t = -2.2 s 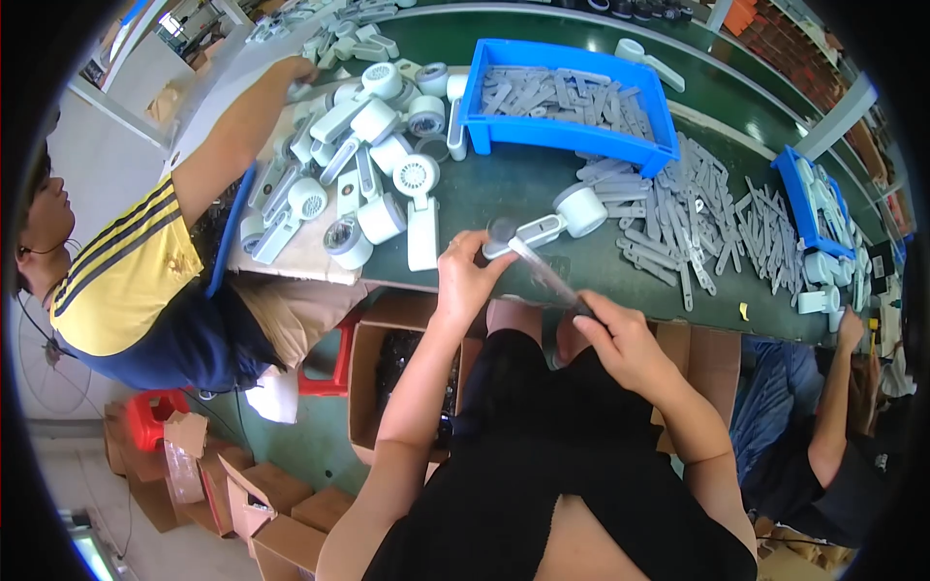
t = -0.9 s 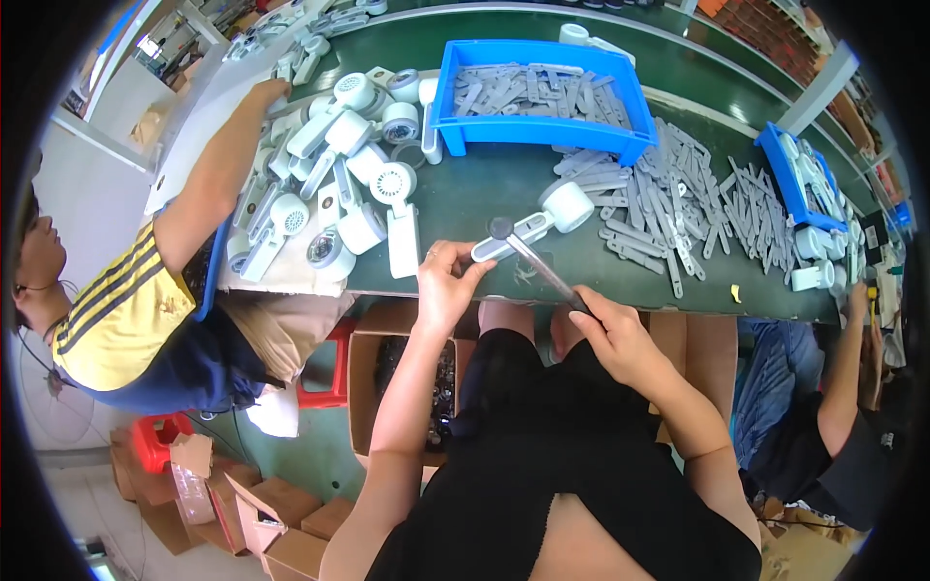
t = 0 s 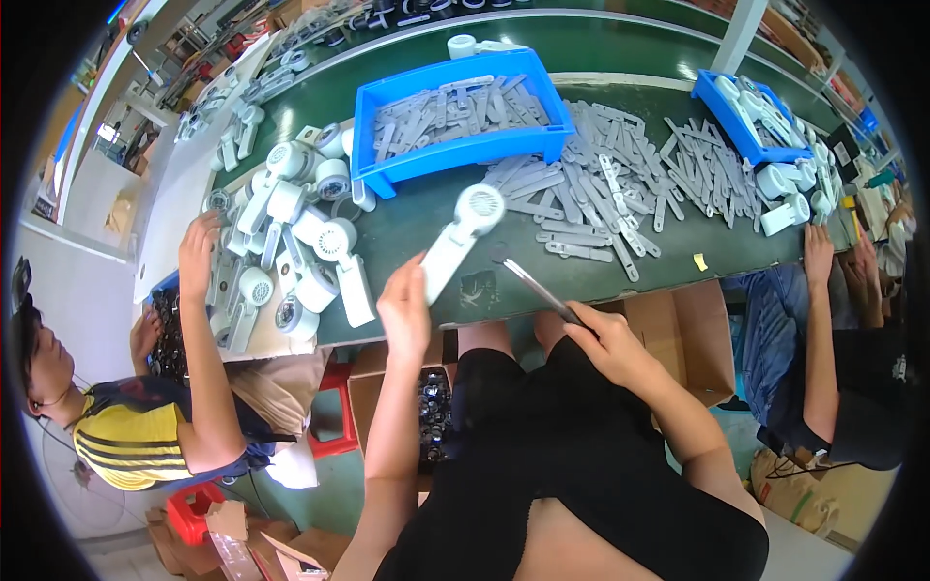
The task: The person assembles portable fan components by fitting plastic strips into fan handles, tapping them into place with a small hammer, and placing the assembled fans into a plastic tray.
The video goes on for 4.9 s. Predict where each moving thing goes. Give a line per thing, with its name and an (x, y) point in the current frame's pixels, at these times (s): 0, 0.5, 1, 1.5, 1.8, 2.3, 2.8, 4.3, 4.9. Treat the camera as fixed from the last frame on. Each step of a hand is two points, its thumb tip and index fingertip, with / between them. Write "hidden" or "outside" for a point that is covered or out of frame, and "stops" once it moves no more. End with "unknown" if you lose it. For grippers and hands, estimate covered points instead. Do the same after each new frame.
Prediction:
small hammer: (535, 286) (638, 267) (631, 263) (622, 266) (584, 269) (554, 282) (515, 297) (394, 319) (395, 320)
white handheld fan: (459, 237) (451, 238) (432, 249) (432, 249) (434, 248) (441, 244) (470, 275) (486, 265) (482, 266)
grey plastic strip: hidden hidden hidden (515, 247) (410, 272) (421, 246) (394, 255) (413, 275) (421, 283)
left hand: (419, 270)/(422, 256) (441, 237)/(429, 223) (549, 221)/(556, 193) (495, 262)/(496, 238) (391, 275)/(390, 256) (440, 269)/(409, 251) (403, 269)/(402, 268) (431, 288)/(426, 276) (417, 295)/(423, 275)
right hand: (571, 331)/(566, 308) (655, 321)/(650, 310) (648, 315)/(643, 299) (637, 322)/(633, 303) (611, 324)/(604, 303) (583, 334)/(576, 311) (541, 344)/(545, 323) (462, 320)/(454, 302) (461, 316)/(458, 300)

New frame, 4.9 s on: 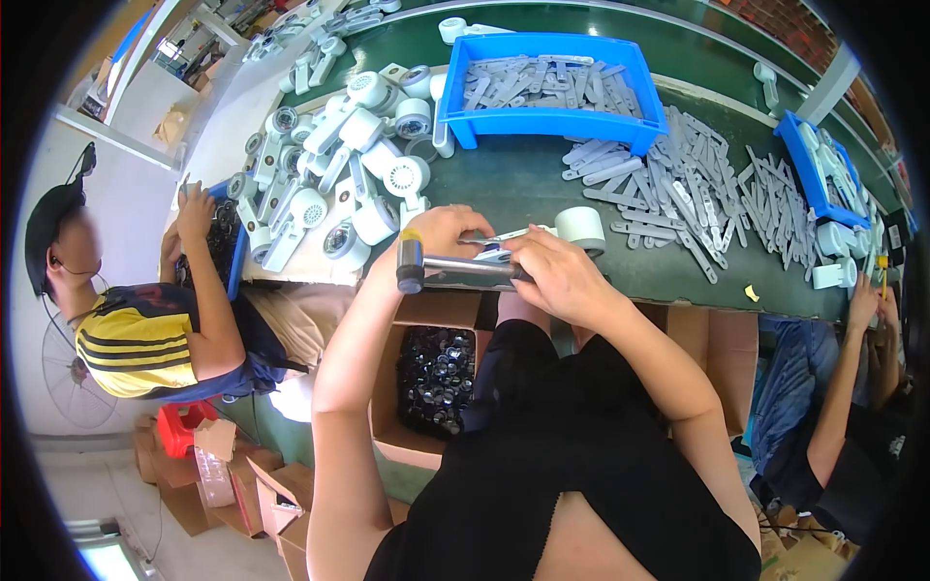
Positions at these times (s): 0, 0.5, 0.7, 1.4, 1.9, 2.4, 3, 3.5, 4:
small hammer: (453, 269) (602, 276) (617, 282) (584, 264) (575, 257) (576, 252) (588, 237) (550, 272) (527, 274)
grey plastic strip: (484, 240) (509, 235) (522, 235) (521, 238) (525, 239) (531, 241) (518, 244) (525, 240) (530, 234)
left hand: (477, 250)/(487, 232) (501, 248)/(504, 219) (517, 241)/(520, 214) (527, 242)/(525, 230) (526, 241)/(523, 232) (527, 243)/(526, 235) (519, 253)/(507, 226) (520, 252)/(505, 235) (507, 262)/(489, 247)
right hand: (519, 280)/(522, 263) (614, 326)/(617, 311) (625, 334)/(627, 320) (602, 328)/(607, 301) (603, 316)/(609, 291) (606, 311)/(613, 290) (613, 310)/(614, 286) (586, 326)/(588, 292) (569, 328)/(567, 297)

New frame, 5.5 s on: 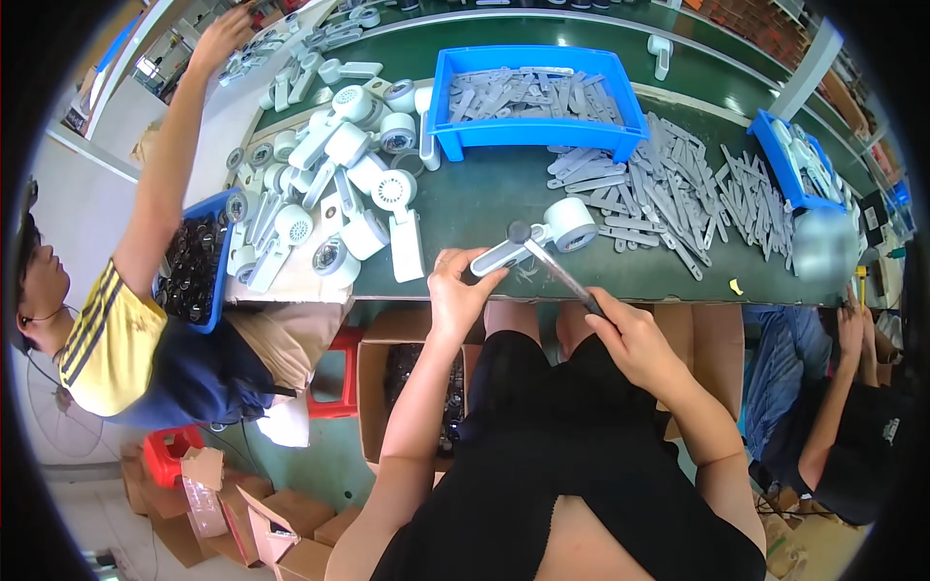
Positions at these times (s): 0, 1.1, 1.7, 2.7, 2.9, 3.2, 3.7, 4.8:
small hammer: (554, 266) (530, 270) (597, 242) (689, 239) (712, 244) (746, 251) (759, 301) (776, 315)
white handheld fan: (536, 237) (539, 220) (542, 212) hidden hidden hidden hidden hidden
grey plastic strip: (503, 253) (517, 230) hidden hidden hidden hidden hidden hidden
left hand: (502, 269)/(487, 249) (495, 264)/(480, 246) (515, 235)/(519, 207) (261, 160)/(252, 162) (267, 118)/(257, 112) (622, 81)/(621, 68) (804, 174)/(817, 161) (849, 156)/(868, 145)
right hand: (591, 318)/(591, 289) (571, 318)/(569, 289) (620, 300)/(619, 272) (686, 296)/(688, 274) (701, 293)/(703, 272) (731, 293)/(732, 277) (743, 336)/(748, 322) (758, 347)/(762, 329)

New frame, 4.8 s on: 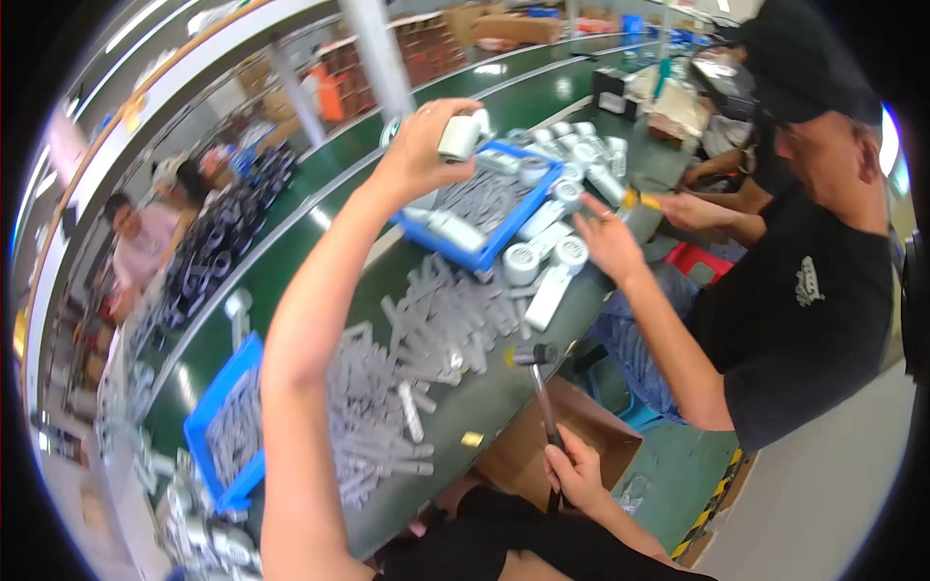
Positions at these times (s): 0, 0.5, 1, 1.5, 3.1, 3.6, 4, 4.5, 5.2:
small hammer: (545, 399) (425, 470) (400, 513) (389, 531) (308, 562) (404, 482) (450, 482) (445, 486) (407, 507)
white handheld fan: (436, 137) (302, 539) (280, 521) (310, 517) (323, 514) (313, 526) (313, 526) (313, 526) (320, 515)
white handheld fan: (474, 126) (280, 550) (268, 542) (267, 533) stops
left hand: (463, 164)/(469, 114) (333, 551)/(342, 530) (272, 552)/(278, 528) (341, 529)/(283, 520) (332, 553)/(322, 551) (351, 515)/(339, 512) (358, 465)/(353, 456) (352, 463)/(345, 459) (316, 533)/(305, 523)
right hand: (545, 452)/(542, 426) (465, 513)/(447, 492) (441, 553)/(424, 533) (436, 565)/(418, 546) (350, 558)/(329, 552) (429, 524)/(420, 510) (470, 523)/(463, 508) (469, 529)/(459, 514) (442, 543)/(429, 531)

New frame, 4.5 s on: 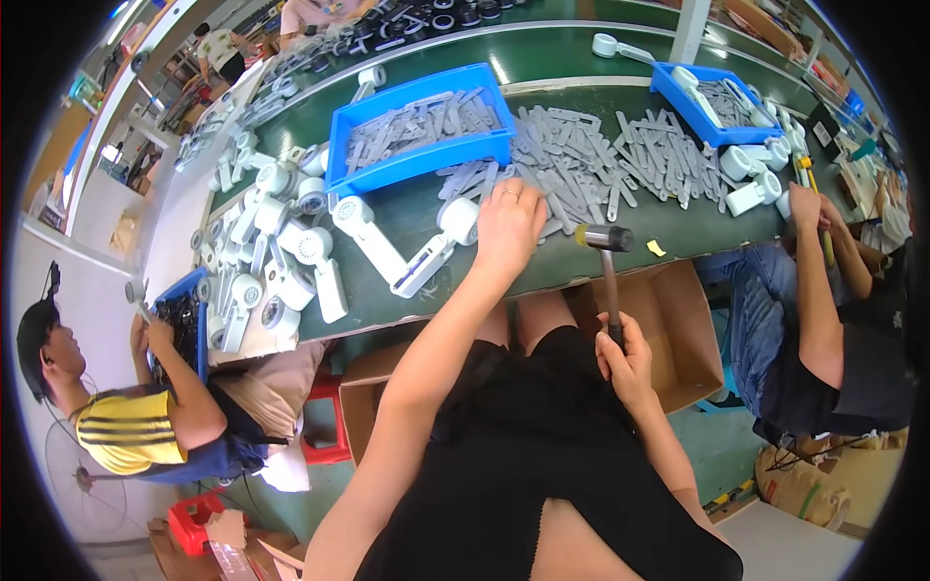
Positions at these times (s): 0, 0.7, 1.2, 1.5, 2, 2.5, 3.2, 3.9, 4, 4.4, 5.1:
small hammer: (610, 279) (558, 279) (496, 256) (492, 244) (495, 232) (480, 272) (459, 298) (481, 283) (489, 281) (453, 297) (570, 290)
white handheld fan: (439, 244) (452, 242) (456, 243) (457, 243) (458, 246) (465, 249) (468, 247) (467, 248) (467, 253) (464, 245) (451, 269)
grey plastic strip: hidden (438, 250) (441, 253) (441, 255) (441, 259) (442, 273) (450, 266) (445, 272) (444, 279) (447, 266) hidden
left hand: (533, 206)/(530, 199) (430, 259)/(428, 241) (435, 267)/(432, 248) (438, 265)/(435, 253) (437, 267)/(437, 257) (450, 281)/(432, 267) (446, 292)/(423, 282) (445, 294)/(426, 284) (446, 296)/(426, 285) (438, 298)/(417, 294) (398, 291)/(417, 293)
right hand: (600, 337)/(599, 318) (563, 338)/(559, 317) (527, 309)/(526, 281) (532, 287)/(524, 249) (538, 279)/(525, 241) (534, 311)/(518, 274) (521, 327)/(501, 292) (529, 323)/(515, 287) (538, 317)/(525, 279) (509, 333)/(492, 299) (602, 333)/(598, 304)

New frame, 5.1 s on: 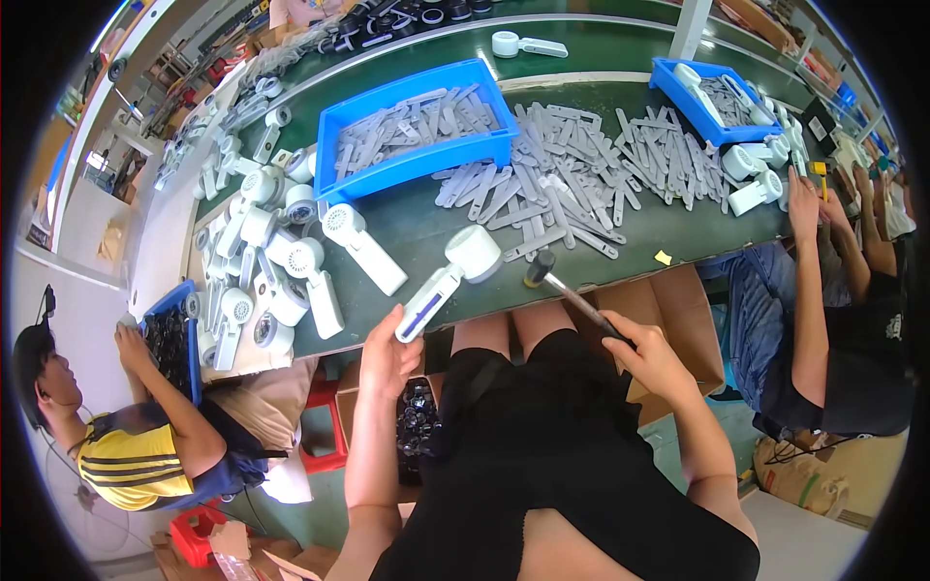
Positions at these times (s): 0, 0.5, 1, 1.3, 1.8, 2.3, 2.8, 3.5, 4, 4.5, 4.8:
small hammer: (574, 296) (601, 261) (612, 253) (605, 263) (568, 269) (510, 264) (510, 260) (516, 256) (514, 251) (502, 293) (496, 289)
white handheld fan: (449, 277) (470, 262) (470, 262) (470, 262) (472, 260) (474, 258) (475, 261) stops
grey plastic strip: hidden hidden hidden (452, 233) (455, 271) (459, 270) (458, 276) (459, 277) (454, 285) (451, 292) (450, 293)
left hand: (394, 303)/(415, 304) (410, 270)/(403, 263) (515, 215)/(511, 207) (454, 249)/(447, 219) (448, 285)/(444, 265) (455, 283)/(450, 268) (456, 283)/(451, 273) (456, 283)/(454, 275) (457, 297)/(436, 282) (456, 302)/(438, 292) (457, 302)/(438, 290)
right hand: (608, 341)/(603, 311) (626, 314)/(626, 286) (625, 312)/(626, 285) (620, 319)/(620, 290) (595, 330)/(592, 297) (556, 311)/(547, 272) (561, 306)/(550, 266) (562, 304)/(549, 267) (559, 314)/(549, 269) (557, 339)/(541, 303) (543, 332)/(526, 295)

